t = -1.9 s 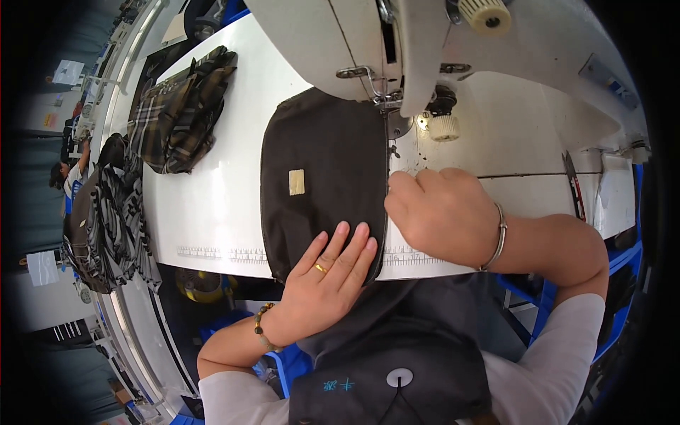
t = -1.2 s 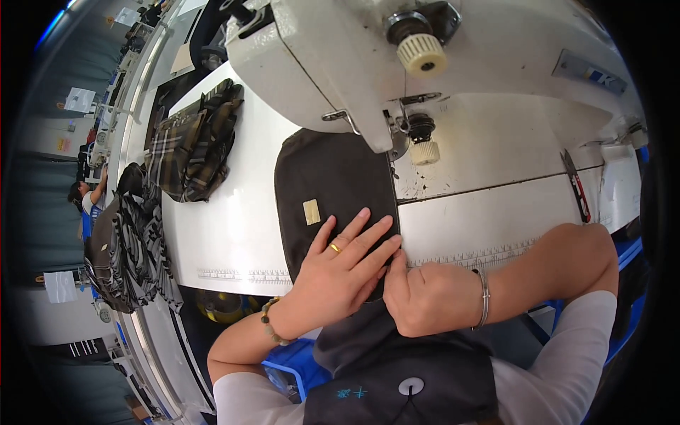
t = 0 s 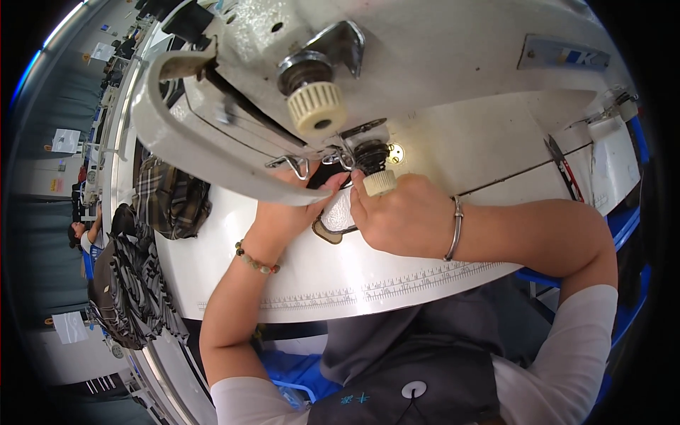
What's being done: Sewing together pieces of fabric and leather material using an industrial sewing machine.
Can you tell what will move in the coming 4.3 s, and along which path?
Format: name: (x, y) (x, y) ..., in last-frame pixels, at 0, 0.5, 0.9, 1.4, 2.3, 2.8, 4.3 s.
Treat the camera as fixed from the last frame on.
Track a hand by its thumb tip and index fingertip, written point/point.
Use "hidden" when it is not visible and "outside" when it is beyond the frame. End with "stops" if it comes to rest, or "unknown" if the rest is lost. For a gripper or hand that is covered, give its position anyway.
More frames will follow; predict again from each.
dark fabric panel with gold tag: (324, 178) (303, 180) (290, 218) (285, 207) (605, 274) (609, 268) hidden
left hand: (339, 182)/(320, 168) (342, 201)/(344, 175) (366, 227)/(357, 191) (370, 221)/(356, 179) (306, 286)/(300, 273) (180, 254)/(168, 241) (182, 174)/(186, 180)
right hand: (376, 216)/(361, 191) (383, 230)/(369, 203) (395, 268)/(391, 242) (395, 268)/(393, 244) (627, 305)/(633, 289) (603, 289)/(612, 287) (378, 258)/(364, 258)

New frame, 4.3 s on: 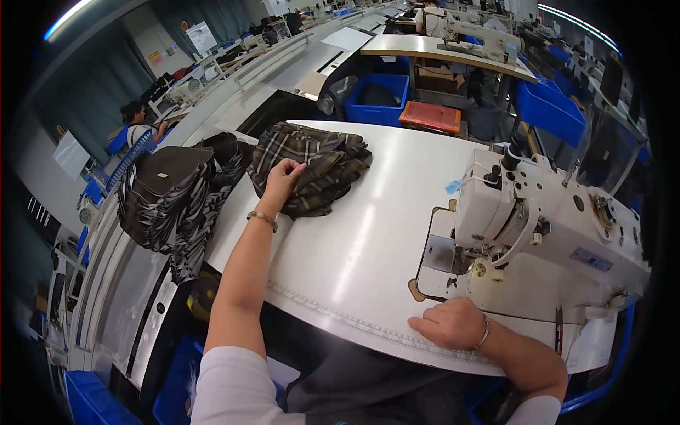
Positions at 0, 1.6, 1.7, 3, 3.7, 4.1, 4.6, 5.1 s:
dark fabric panel with gold tag: (165, 175) (165, 175) (165, 175) (165, 175) (157, 181) (166, 170) (149, 141) (367, 288)
plaid fabric piece: (303, 170) (387, 282) (390, 283) (380, 299) (380, 299) (379, 297) (371, 304) (391, 336)
plaid fabric piece: hidden hidden hidden (292, 103) (290, 170) stops
left hand: (302, 165)/(299, 171) (360, 245)/(369, 256) (363, 250)/(370, 261) (258, 107)/(267, 108) (211, 165)/(203, 157) (178, 175)/(178, 175) (134, 146)/(132, 140) (412, 310)/(405, 305)
right hand: (424, 328)/(416, 323) (421, 301)/(418, 292) (425, 294)/(420, 296) (425, 294)/(432, 298) (427, 294)/(424, 289) (416, 294)/(435, 297) (407, 299)/(415, 290) (423, 299)/(426, 265)

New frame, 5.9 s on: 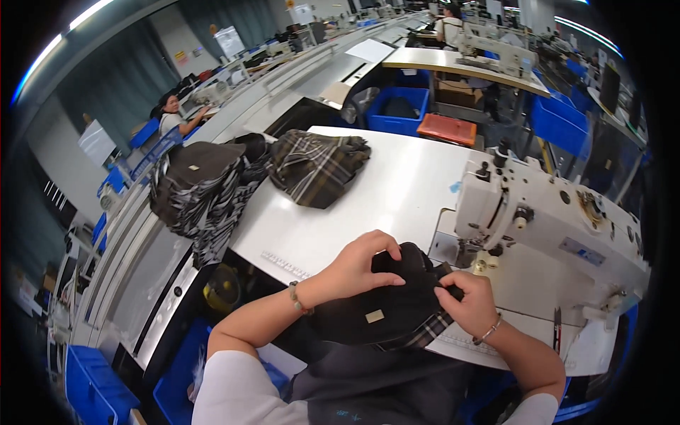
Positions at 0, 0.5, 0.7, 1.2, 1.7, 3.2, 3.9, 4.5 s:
dark fabric panel with gold tag: (377, 300) (361, 318) (360, 318) (365, 328) (384, 320) (387, 324) (397, 325) (396, 327)
plaid fabric piece: (420, 329) (428, 332) (427, 333) (428, 339) (431, 337) (417, 317) (430, 316) (428, 326)
left hand: (397, 282)/(397, 256) (383, 303)/(381, 285) (382, 298)/(379, 281) (389, 319)/(401, 303) (385, 302)/(389, 291) (389, 319)/(388, 306) (393, 312)/(388, 306) (398, 316)/(389, 308)
right hand: (438, 291)/(443, 287) (432, 303)/(439, 300) (433, 302)/(439, 302) (430, 312)/(434, 308) (428, 309)/(431, 304) (427, 311)/(432, 311) (425, 315)/(426, 310) (425, 314)/(434, 313)

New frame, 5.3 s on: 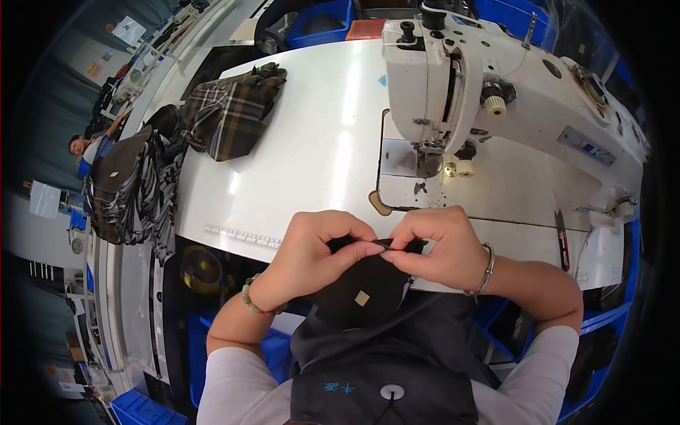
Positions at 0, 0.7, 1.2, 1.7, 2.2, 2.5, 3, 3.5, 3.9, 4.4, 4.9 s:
dark fabric panel with gold tag: (361, 285) (336, 287) (323, 252) (339, 162) (346, 160) (358, 164) (319, 113) (322, 147) (324, 154) (326, 166) (330, 172)
plaid fabric piece: (404, 271) (396, 289) (376, 285) (345, 217) (355, 212) (352, 210) (349, 196) (348, 208) (353, 214) (364, 227) (368, 227)
left hand: (371, 248)/(367, 244) (347, 222)/(343, 223) (364, 200)/(356, 199) (408, 152)/(417, 132) (405, 145)/(415, 128) (374, 156)/(383, 129) (383, 173)/(398, 165) (392, 176)/(403, 170) (396, 179)/(402, 171) (392, 195)/(406, 179) (398, 186)/(410, 170)
right hand: (392, 255)/(404, 252) (392, 256)/(377, 246) (407, 249)/(391, 240) (419, 199)/(413, 182) (422, 205)/(413, 174) (421, 200)/(413, 174) (400, 234)/(396, 214) (415, 216)/(411, 189) (412, 221)/(409, 193) (412, 226)/(406, 204) (412, 216)/(414, 202)

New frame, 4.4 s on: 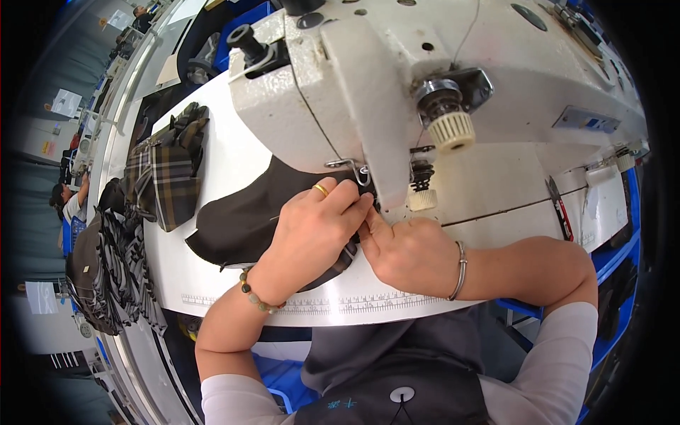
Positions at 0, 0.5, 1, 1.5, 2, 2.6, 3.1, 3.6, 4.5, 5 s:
dark fabric panel with gold tag: (268, 212) (274, 216) (272, 216) (295, 224) (306, 235) (310, 238) (316, 236) (321, 230) (323, 206) (307, 192)
plaid fabric piece: (329, 266) (333, 263) (334, 264) (325, 282) (340, 306) (347, 305) (347, 314) (352, 317) hidden hidden
left hand: (350, 221)/(361, 199) (355, 208)/(364, 186) (352, 212)/(362, 194) (316, 231)/(337, 198) (341, 239)/(366, 207) (350, 228)/(372, 194) (344, 284)/(364, 237) (354, 276)/(377, 246) (362, 255)/(375, 219) (359, 220)/(361, 207)
right hand: (384, 246)/(370, 224) (380, 235)/(379, 219) (377, 237)/(383, 232) (368, 254)/(362, 228) (372, 268)/(370, 239) (377, 271)/(373, 239) (379, 296)/(379, 271) (385, 305)/(382, 276) (378, 284)/(375, 258) (387, 253)/(388, 239)

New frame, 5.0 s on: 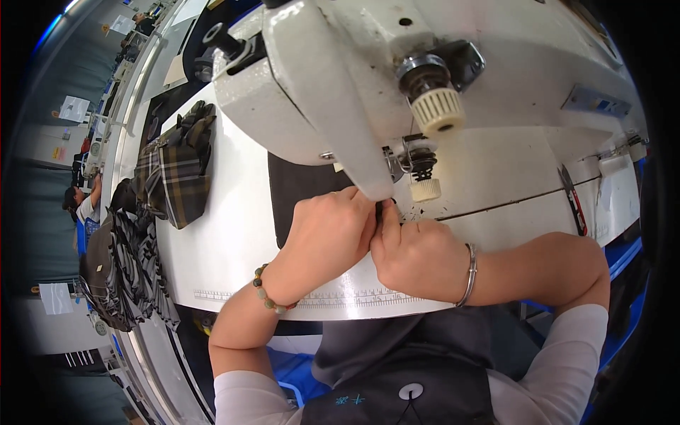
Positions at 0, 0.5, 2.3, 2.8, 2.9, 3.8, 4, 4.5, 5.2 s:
dark fabric panel with gold tag: (313, 186) (305, 179) (293, 159) (293, 160) (291, 159) (289, 168) (287, 168) (285, 180) (283, 194)
left hand: (367, 213)/(369, 199) (368, 230)/(364, 201) (366, 190)/(368, 174) (355, 199)/(372, 181) (354, 196)/(368, 178) (364, 199)/(368, 179) (362, 203)/(370, 180) (351, 207)/(369, 180) (364, 214)/(374, 203)
right hand: (396, 246)/(396, 231) (387, 264)/(390, 245) (389, 242)/(379, 217) (385, 242)/(373, 216) (384, 242)/(372, 217) (387, 234)/(379, 215) (386, 233)/(377, 212) (380, 242)/(380, 230) (386, 247)/(391, 238)

